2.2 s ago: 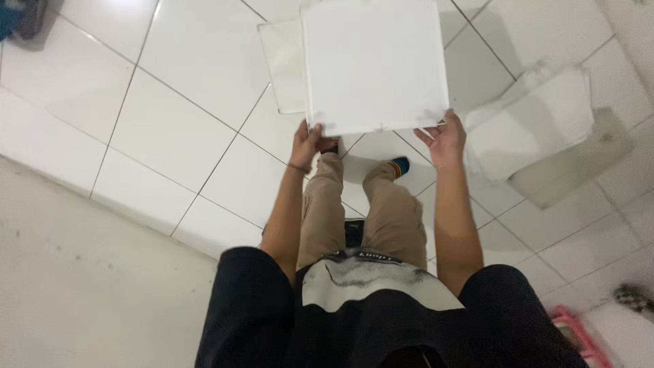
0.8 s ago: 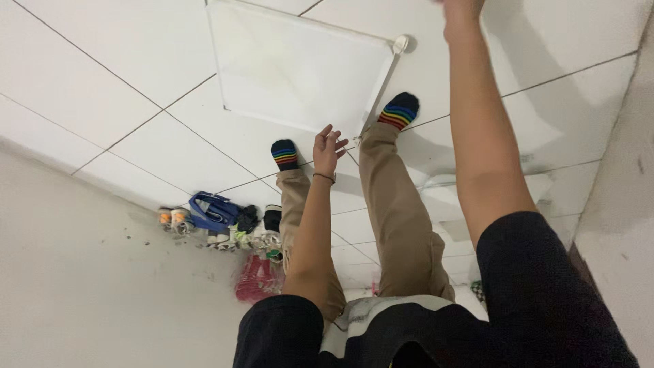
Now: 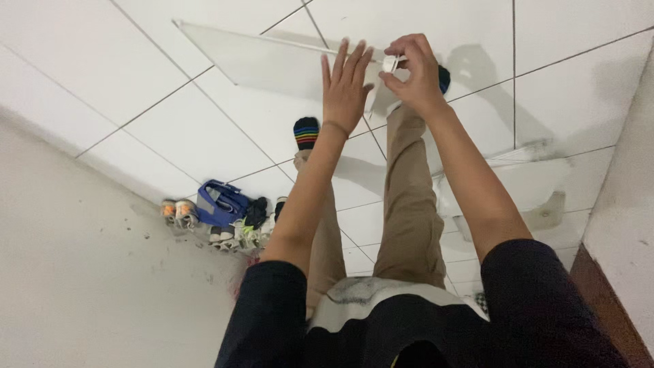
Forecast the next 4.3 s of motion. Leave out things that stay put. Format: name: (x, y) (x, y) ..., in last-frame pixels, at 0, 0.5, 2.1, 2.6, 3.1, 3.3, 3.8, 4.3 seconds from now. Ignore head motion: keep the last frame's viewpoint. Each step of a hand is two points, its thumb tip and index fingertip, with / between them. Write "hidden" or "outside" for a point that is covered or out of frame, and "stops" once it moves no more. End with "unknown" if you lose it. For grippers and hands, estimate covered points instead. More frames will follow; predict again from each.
white square wire-framed panel: (281, 61) (284, 112) (249, 120) (241, 123) (239, 106) (242, 90) (233, 84) (235, 70)
small white plastic corner connector: (390, 63) (394, 85) hidden hidden hidden hidden hidden hidden
small white plastic corner connector: (343, 133) (343, 133) (380, 127) (367, 116) (368, 117) (367, 113) (350, 118) (342, 109)
left hand: (370, 86)/(369, 53) (379, 78)/(380, 81) unknown
right hand: (383, 73)/(389, 52) (383, 93)/(391, 75) (372, 134)/(375, 114) (364, 133)/(370, 109) (363, 126)/(369, 112) (360, 119)/(369, 111) (341, 113)/(350, 118) (333, 112)/(338, 108)

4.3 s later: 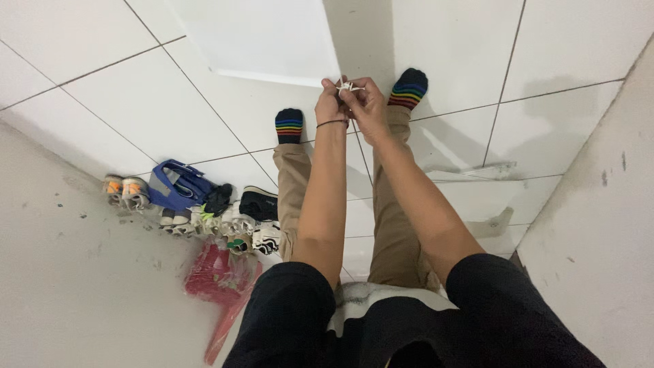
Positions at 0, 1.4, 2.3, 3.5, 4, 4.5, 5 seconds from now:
white square wire-framed panel: (261, 36) (230, 6) (245, 8) outside outside stops
stack of white rectangular panels: (475, 192) (475, 192) (475, 192) (475, 192) (475, 192) (475, 192) (481, 68)
left hand: (323, 82)/(341, 79) (331, 46)/(340, 43) (297, 140)/(285, 127) outside outside outside outside
right hand: (342, 91)/(345, 86) outside outside outside (387, 32)/(386, 30) (390, 103)/(389, 103) (405, 66)/(415, 79)

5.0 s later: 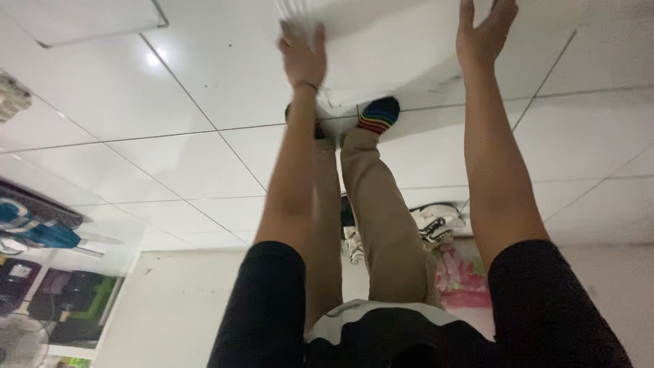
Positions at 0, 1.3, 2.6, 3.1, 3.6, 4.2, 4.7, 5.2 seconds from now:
stack of white rectangular panels: (393, 41) (397, 60) (303, 151) (274, 134) (221, 109) (233, 77) (235, 59) (257, 36)
left hand: (320, 31)/(281, 25) (322, 57)/(297, 33) (270, 83)/(250, 68) (228, 69)/(226, 52) (214, 89)/(203, 76) (180, 15)/outside (177, 13)/outside (206, 59)/(239, 45)
right hand: (469, 2)/outside (482, 16)/outside (422, 36)/(449, 9) (399, 73)/(410, 55) (395, 2)/outside outside outside (400, 49)/(378, 50)

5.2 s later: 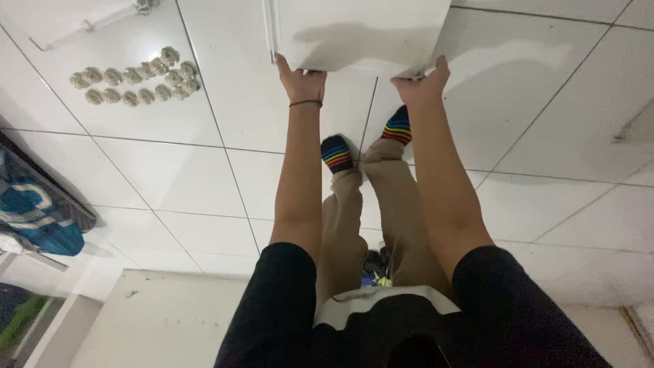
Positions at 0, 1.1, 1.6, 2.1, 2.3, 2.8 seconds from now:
stack of white rectangular panels: (356, 26) outside stops
translucent door panels: (640, 128) (640, 128) (640, 128) (450, 45) (446, 35) (384, 44)
left hand: (278, 64)/(301, 59) (358, 94)/(355, 88) (386, 45)/(375, 36) (382, 48)/(377, 39) (366, 52)/(364, 42) (317, 66)/(303, 60)
right hand: (444, 61)/(418, 67) (437, 133)/(443, 136) unknown

